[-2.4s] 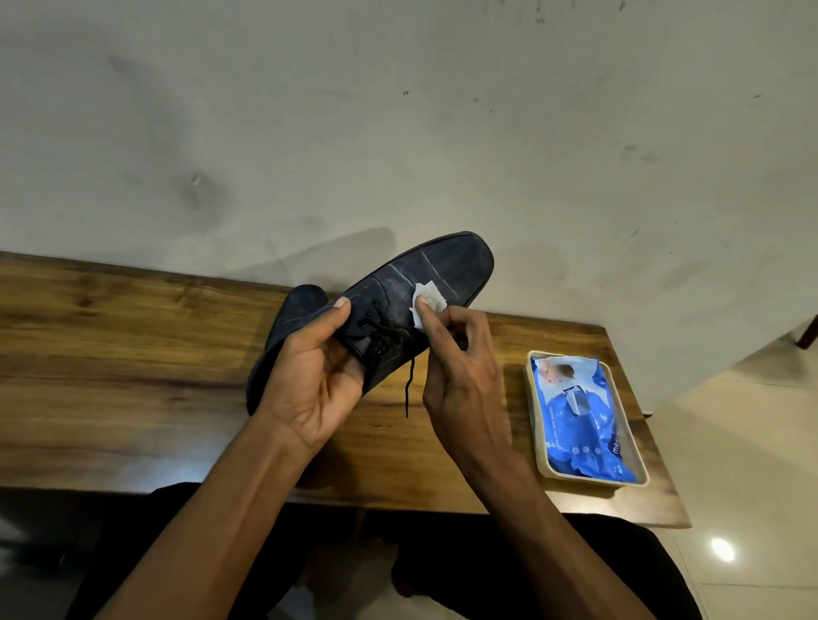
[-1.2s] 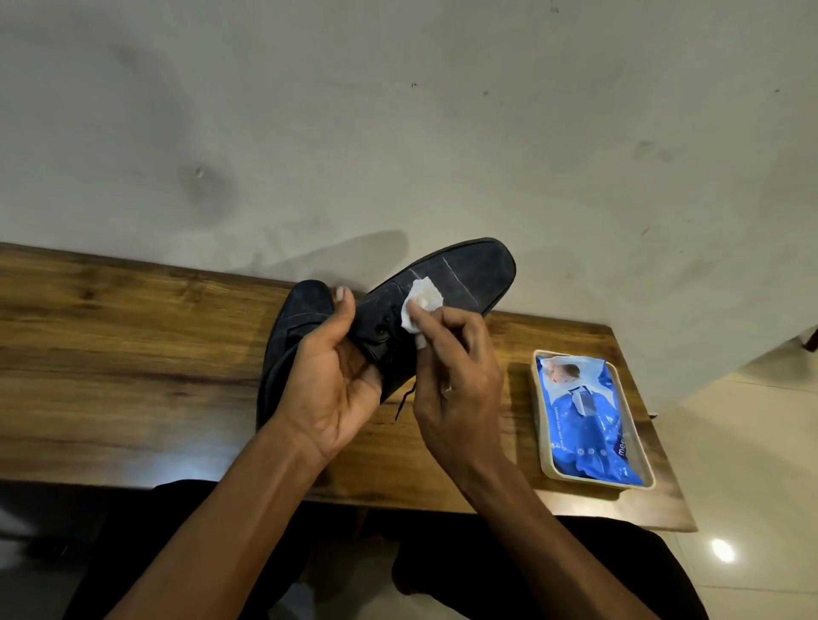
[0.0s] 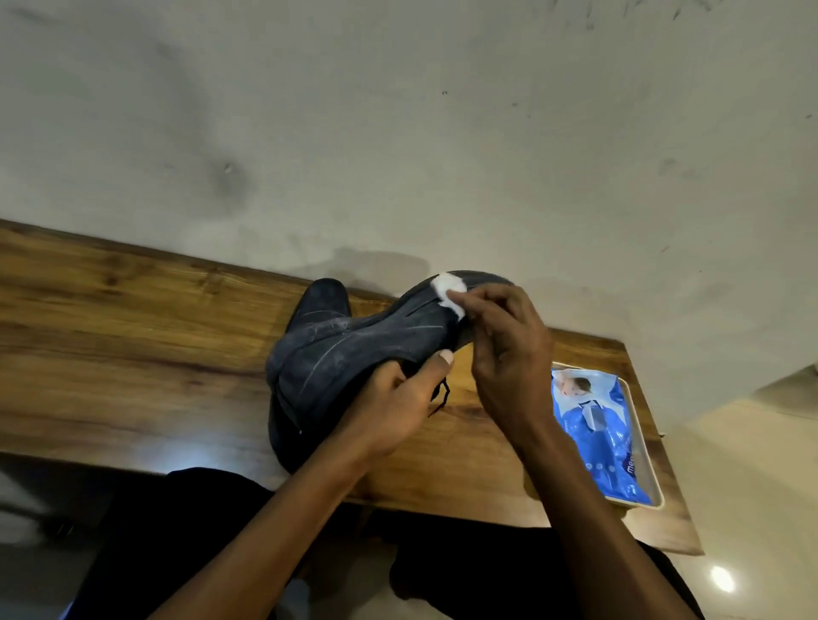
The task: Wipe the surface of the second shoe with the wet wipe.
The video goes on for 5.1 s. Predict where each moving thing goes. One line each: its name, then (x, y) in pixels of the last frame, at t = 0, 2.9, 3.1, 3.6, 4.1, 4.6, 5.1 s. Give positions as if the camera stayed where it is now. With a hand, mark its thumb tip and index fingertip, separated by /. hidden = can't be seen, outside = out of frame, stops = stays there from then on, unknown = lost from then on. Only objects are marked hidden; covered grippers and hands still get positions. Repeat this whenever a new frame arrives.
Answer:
dark lace-up shoe: (377, 343) (381, 351) (378, 346) (372, 335) (369, 327) (365, 327) (378, 324)
white wet wipe: (449, 291) (437, 309) (459, 303) (486, 288) (502, 285) (515, 315) (525, 285)
left hand: (458, 339)/(437, 375) (433, 382)/(431, 405) (436, 371)/(411, 409) (416, 351)/(375, 399) (399, 332)/(385, 373) (374, 330)/(387, 312) (373, 313)/(385, 294)
right hand: (481, 315)/(460, 289) (479, 329)/(453, 312) (498, 327)/(475, 306) (504, 307)/(501, 299) (517, 302)/(518, 287) (523, 308)/(518, 289) (536, 295)/(533, 273)

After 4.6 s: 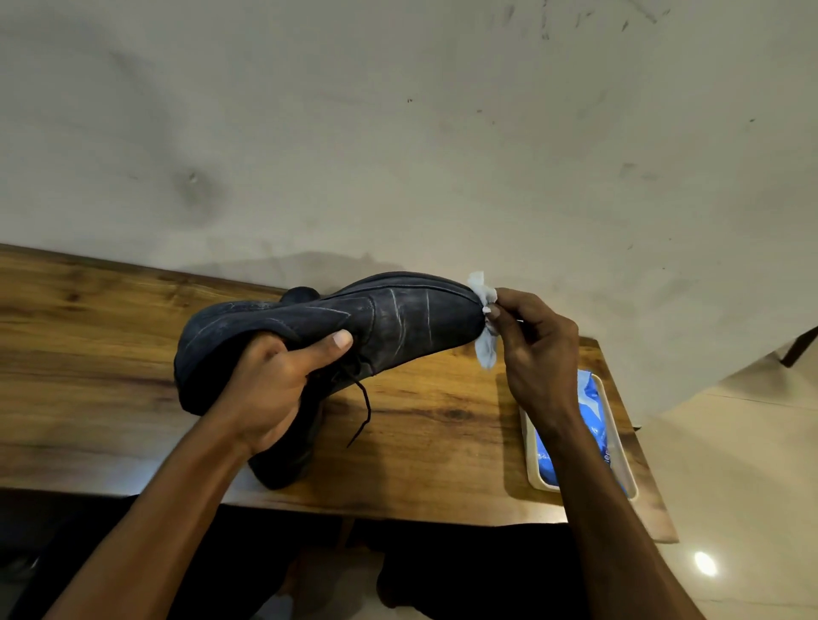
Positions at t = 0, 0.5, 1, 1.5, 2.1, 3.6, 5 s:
dark lace-up shoe: (335, 335) (348, 332) (377, 321) (363, 311) (380, 344) (377, 302) (356, 324)
white wet wipe: (486, 317) (494, 288) (471, 285) (410, 328) (446, 247) (420, 331) (412, 337)
left hand: (344, 338)/(358, 319) (343, 321)/(356, 301) (355, 296)/(389, 293) (308, 287)/(354, 280) (335, 309)/(378, 305) (403, 307)/(408, 305) (320, 294)/(354, 293)
right hand: (493, 310)/(488, 292) (504, 297)/(501, 276) (475, 297)/(480, 273) (410, 329)/(414, 308) (453, 282)/(451, 250) (364, 431)/(415, 341) (404, 395)/(415, 343)

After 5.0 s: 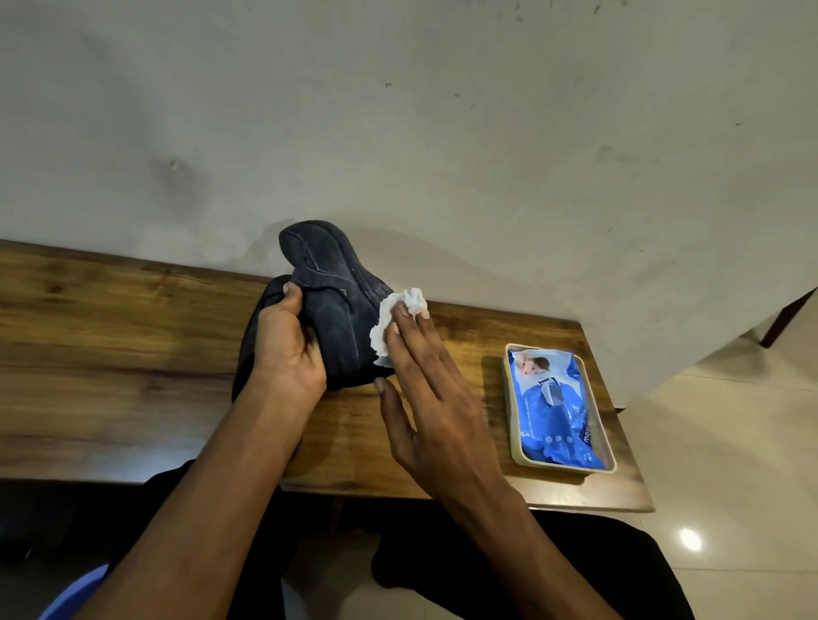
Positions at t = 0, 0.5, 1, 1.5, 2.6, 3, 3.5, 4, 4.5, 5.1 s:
dark lace-up shoe: (340, 307) (341, 302) (352, 293) (379, 306) (389, 379) (387, 374) (388, 372) (378, 380) (380, 389) (372, 397)
white wet wipe: (394, 317) (424, 336) (435, 320) (447, 291) (453, 288) (401, 312) (412, 324) (417, 379) (431, 358) (447, 340)
left hand: (303, 278)/(337, 277) (296, 279)/(331, 273) (308, 269)/(345, 263) (349, 275)/(388, 281) (391, 348)/(403, 372) (407, 355)/(420, 372) (416, 387)/(402, 399) (404, 391)/(398, 407) (420, 402)/(407, 405) (401, 353)/(387, 358)
right hand: (387, 373)/(397, 323) (422, 356)/(426, 337) (428, 349)/(412, 326) (493, 288)/(437, 289) (486, 290)/(474, 282) (407, 338)/(396, 325) (423, 341)/(406, 326) (421, 379)/(411, 360) (440, 352)/(429, 339) (455, 324)/(450, 321)

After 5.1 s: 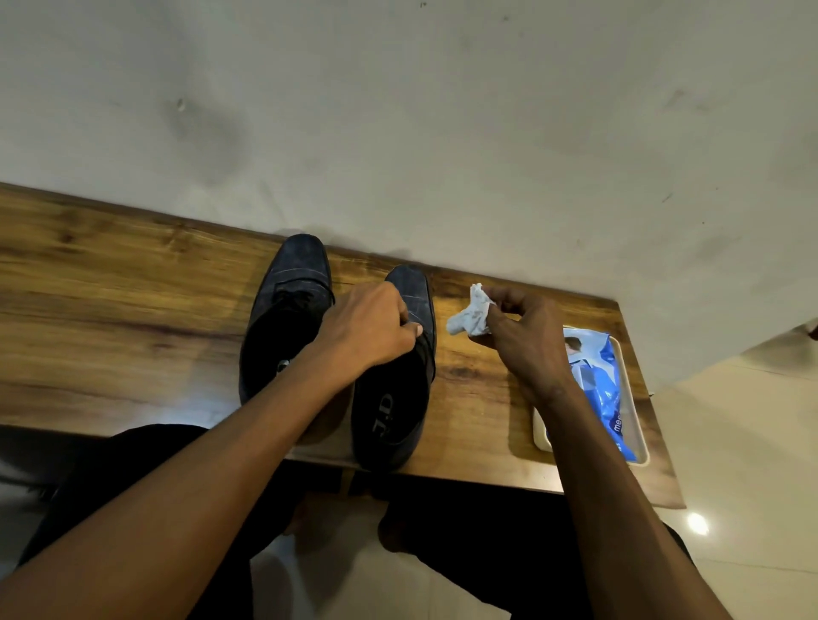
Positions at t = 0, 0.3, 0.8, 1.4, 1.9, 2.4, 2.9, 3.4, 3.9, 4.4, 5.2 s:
white wet wipe: (472, 313) (472, 309) (416, 322) (382, 326) (402, 265) (418, 186) (474, 166) (483, 288) (481, 304) (467, 315) (467, 307)
left hand: (420, 325)/(405, 329) (409, 308)/(408, 318) (417, 256)/(415, 261) (425, 258)/(426, 259) (393, 340)/(384, 327) (392, 302)/(386, 308) (385, 296)/(382, 305) (372, 273)/(382, 281) (343, 239)/(350, 248) (413, 341)/(411, 327) (419, 302)/(429, 300)
right hand: (482, 296)/(477, 293) (484, 294)/(477, 293) (421, 317)/(415, 301) (385, 322)/(386, 320) (413, 272)/(406, 254) (424, 200)/(420, 168) (479, 173)/(487, 145) (506, 274)/(486, 258) (505, 294)/(487, 292) (489, 303)/(472, 300) (490, 305)/(478, 300)

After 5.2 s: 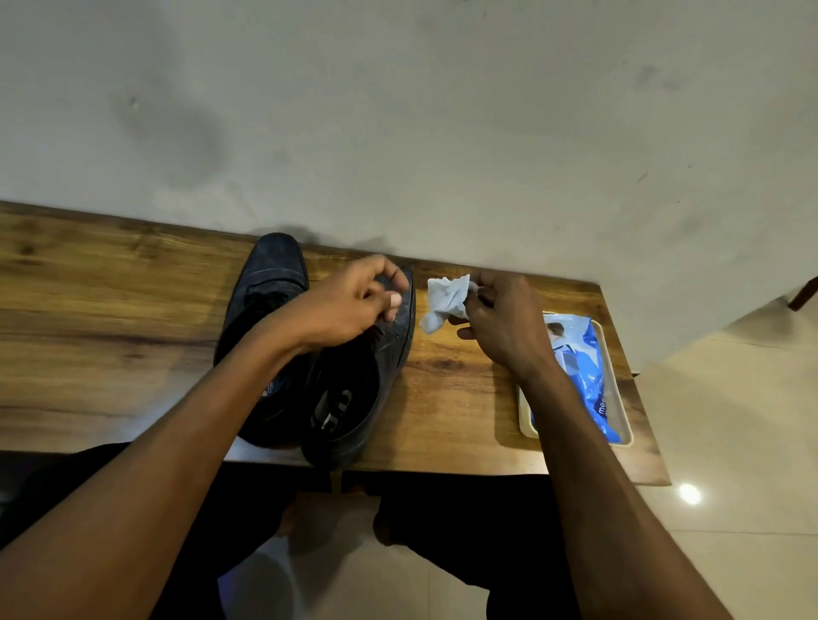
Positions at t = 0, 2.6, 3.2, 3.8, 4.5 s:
white wet wipe: (446, 299) (466, 181) (332, 257) (250, 285) (233, 238)
left hand: (396, 297)/(405, 294) (254, 283)/(228, 311) (254, 274)/(256, 283) (228, 231)/(199, 208) (171, 232)/(177, 224)
right hand: (469, 295)/(456, 291) (477, 187)/(484, 163) (348, 258)/(334, 237) (255, 289)/(242, 266) (246, 238)/(230, 217)

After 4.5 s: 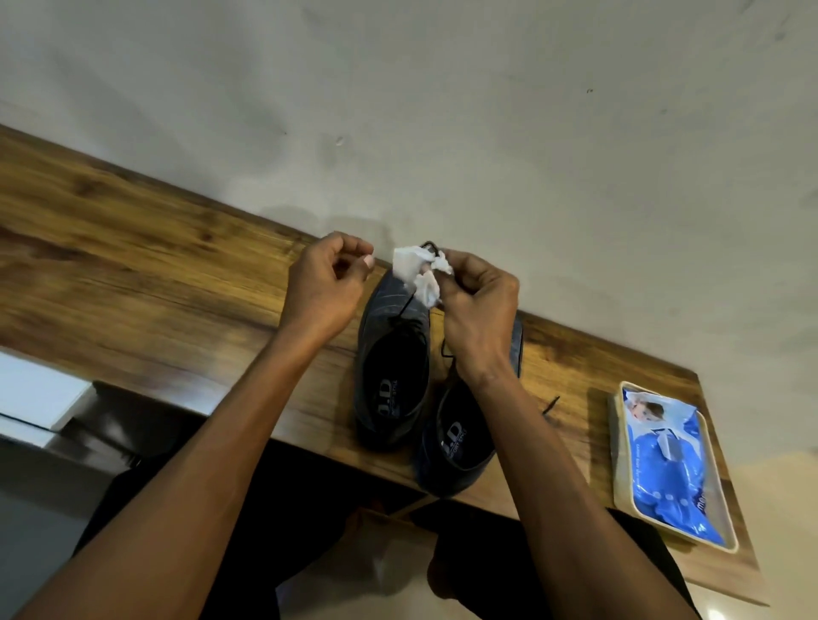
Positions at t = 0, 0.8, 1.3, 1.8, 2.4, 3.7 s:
white wet wipe: (421, 272) (546, 182) (516, 277) (502, 296) (436, 317) (511, 227)
left hand: (368, 256)/(372, 250) (380, 276)/(386, 283) (419, 330)/(443, 322) (427, 320)/(432, 325) (427, 253)/(431, 238) (433, 316)/(435, 311)
right hand: (429, 273)/(428, 255) (556, 187)/(565, 165) (525, 278)/(525, 261) (515, 296)/(513, 279) (444, 313)/(435, 297) (514, 240)/(511, 217)

